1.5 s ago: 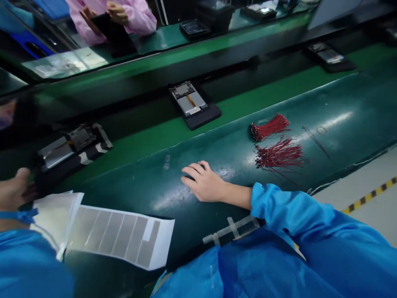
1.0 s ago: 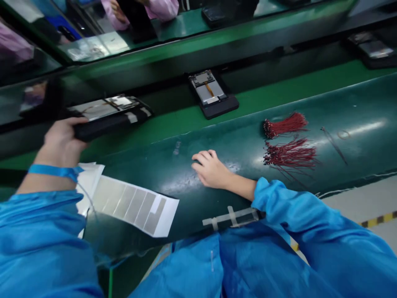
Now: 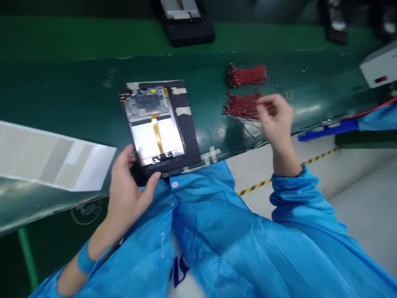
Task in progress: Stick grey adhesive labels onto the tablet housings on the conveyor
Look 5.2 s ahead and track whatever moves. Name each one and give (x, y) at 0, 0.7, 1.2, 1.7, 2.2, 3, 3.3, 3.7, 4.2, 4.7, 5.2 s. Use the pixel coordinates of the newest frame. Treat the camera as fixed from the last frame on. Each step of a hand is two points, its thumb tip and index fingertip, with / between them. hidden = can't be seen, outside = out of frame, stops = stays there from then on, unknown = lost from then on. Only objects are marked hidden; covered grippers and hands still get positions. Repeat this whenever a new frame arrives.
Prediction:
open tablet housing on taped black foam tray: (155, 127) (160, 120) (159, 123) stops
thin red lead wire: hidden (221, 117) (216, 122) (180, 150) (223, 114) (181, 158) (180, 159) hidden hidden hidden hidden
left hand: (160, 175)/(133, 145) (165, 158)/(164, 151) (172, 154)/(176, 153) (176, 155)/(176, 154) (199, 126)/(205, 106) (143, 170)/(144, 163) (160, 175)/(165, 167) (166, 173)/(174, 162) (165, 174)/(172, 163) (167, 172)/(175, 163) (160, 176)/(170, 164)
right hand: (258, 107)/(253, 107) (225, 118)/(221, 123) (221, 126)/(222, 129) (186, 149)/(188, 151) (223, 106)/(225, 112) (186, 160)/(187, 164) (184, 162)/(185, 165) (183, 162)/(185, 165) (183, 161)/(184, 163) stops

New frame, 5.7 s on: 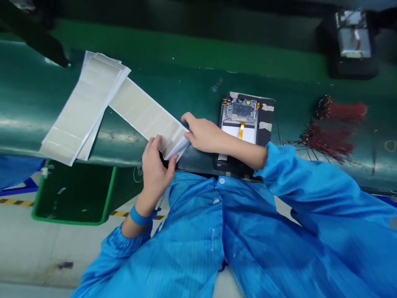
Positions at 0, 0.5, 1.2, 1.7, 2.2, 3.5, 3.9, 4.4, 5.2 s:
backing sheet of grey labels: (149, 116) (137, 118) (161, 129) (158, 122) (157, 116) stops
small grey adhesive label: hidden hidden hidden (176, 145) (239, 160) (231, 159) stops
left hand: (177, 157)/(161, 137) (151, 158)/(114, 137) (158, 157)/(155, 148) (165, 153)/(163, 145) (195, 171)/(200, 150) (222, 169)/(229, 157) stops
right hand: (189, 133)/(182, 124) (176, 138)/(167, 127) (183, 139)/(178, 142) (190, 143)/(187, 148) (246, 157)/(247, 162) (239, 157)/(239, 161) stops

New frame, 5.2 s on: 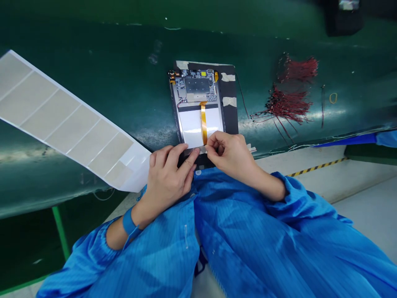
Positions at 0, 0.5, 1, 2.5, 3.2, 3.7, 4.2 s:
left hand: (191, 165)/(198, 150) (200, 160)/(207, 147) (186, 169)/(195, 152) (163, 69)/(168, 68) (89, 41)/(94, 42) (90, 53)/(86, 55) (160, 134)/(157, 110)
right hand: (209, 148)/(210, 152) (214, 143)/(216, 140) (221, 156)/(208, 149) (222, 154)/(215, 147) (222, 153)/(215, 148) (222, 153)/(216, 148) (249, 134)/(239, 130)

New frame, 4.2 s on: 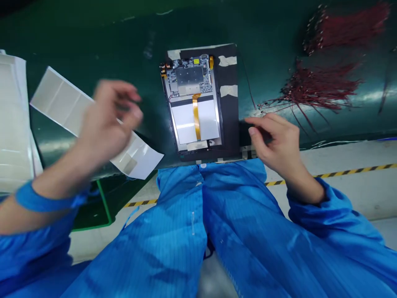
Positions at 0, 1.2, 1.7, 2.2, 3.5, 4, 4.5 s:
open tablet housing on taped black foam tray: (195, 103) outside outside stops
open tablet housing on black tray: outside outside outside outside (199, 116) (167, 129) (209, 114)
right hand: (247, 131)/(237, 124) outside outside outside (227, 153)/(234, 145) (203, 79)/(194, 62) (192, 97)/(171, 105)

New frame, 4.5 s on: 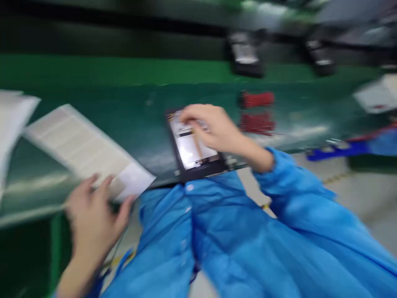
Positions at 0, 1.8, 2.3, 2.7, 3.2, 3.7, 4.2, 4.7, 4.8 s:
backing sheet of grey labels: (87, 151) (89, 164) (80, 163) (80, 150) stops
grey adhesive label: hidden hidden (95, 186) (129, 159) (168, 147) (187, 164) (188, 162) (188, 162) (191, 161)
grey adhesive label: hidden hidden hidden hidden (171, 174) (156, 179) (169, 176) (180, 174) (182, 173)
right hand: (180, 124)/(166, 130) (111, 182)/(114, 183) (110, 177)/(110, 178) (137, 151)/(143, 154) (185, 144)/(188, 150) (197, 163)/(199, 165) (198, 162)/(200, 163) (200, 161)/(200, 162) (200, 160)/(203, 159)

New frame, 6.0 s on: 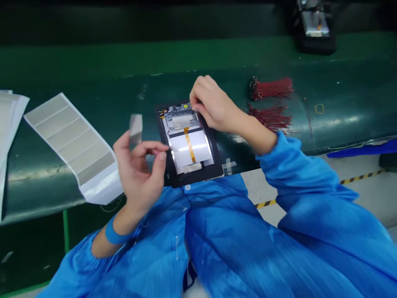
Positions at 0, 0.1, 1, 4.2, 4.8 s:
grey adhesive label: (135, 129) (157, 119) (173, 168) (49, 39) (32, 77)
left hand: (172, 153)/(143, 131) (184, 151)/(160, 125) (195, 184)/(191, 163) (98, 103)/(38, 46) (117, 127)/(42, 84)
right hand: (193, 104)/(193, 109) (184, 134)/(188, 138) (209, 171)/(208, 172) (214, 158)/(212, 159) (220, 169)/(218, 155)

